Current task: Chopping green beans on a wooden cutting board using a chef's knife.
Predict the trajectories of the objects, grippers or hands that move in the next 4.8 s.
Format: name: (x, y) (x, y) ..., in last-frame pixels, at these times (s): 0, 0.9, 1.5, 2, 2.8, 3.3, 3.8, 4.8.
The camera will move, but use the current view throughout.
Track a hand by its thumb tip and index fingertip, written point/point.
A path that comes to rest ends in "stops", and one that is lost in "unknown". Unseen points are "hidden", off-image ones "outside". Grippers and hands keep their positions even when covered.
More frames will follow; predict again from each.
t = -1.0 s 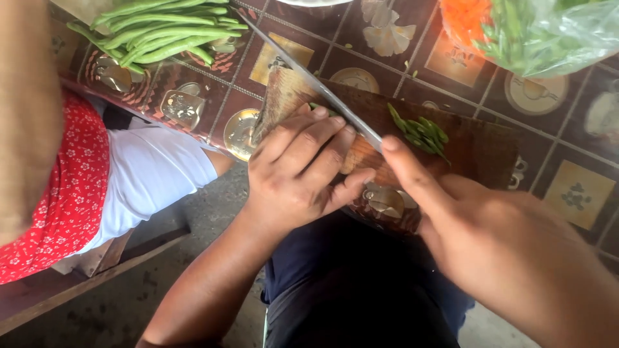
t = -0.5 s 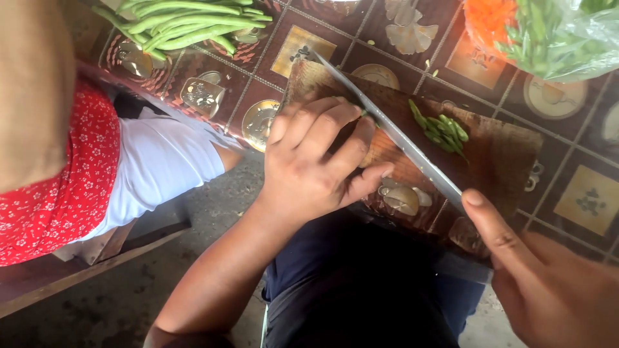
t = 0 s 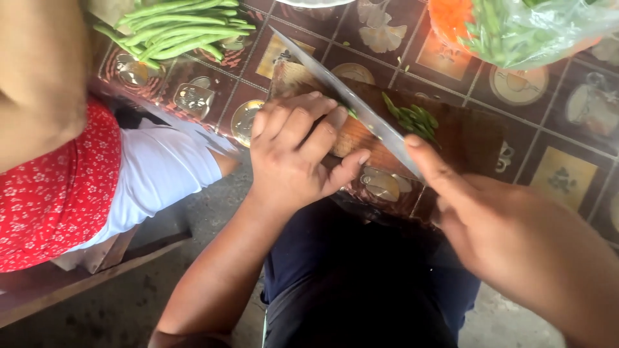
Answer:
chef's knife: (368, 116) (355, 119) (430, 165) (408, 157) (409, 159) (344, 104) (405, 153) (422, 165)
right hand: (445, 219)/(420, 141) (447, 221)/(404, 157) (524, 272)/(496, 205) (512, 269)/(475, 200) (507, 258)/(476, 196) (425, 207)/(391, 131) (494, 260)/(465, 189) (506, 267)/(491, 204)

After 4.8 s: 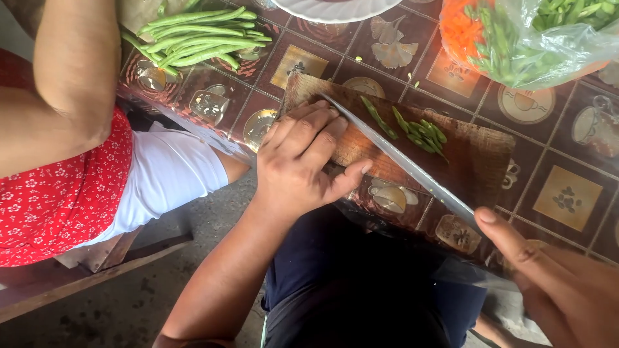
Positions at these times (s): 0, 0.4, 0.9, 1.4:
chef's knife: (426, 178) (431, 179) (363, 118) (469, 203)
left hand: (369, 153)/(341, 125) (368, 151)/(340, 122) (371, 153)/(346, 122) (363, 152)/(353, 133)
right hand: (510, 281)/(494, 217) (535, 282)/(516, 224) (442, 226)/(415, 147) (594, 293)/(586, 249)

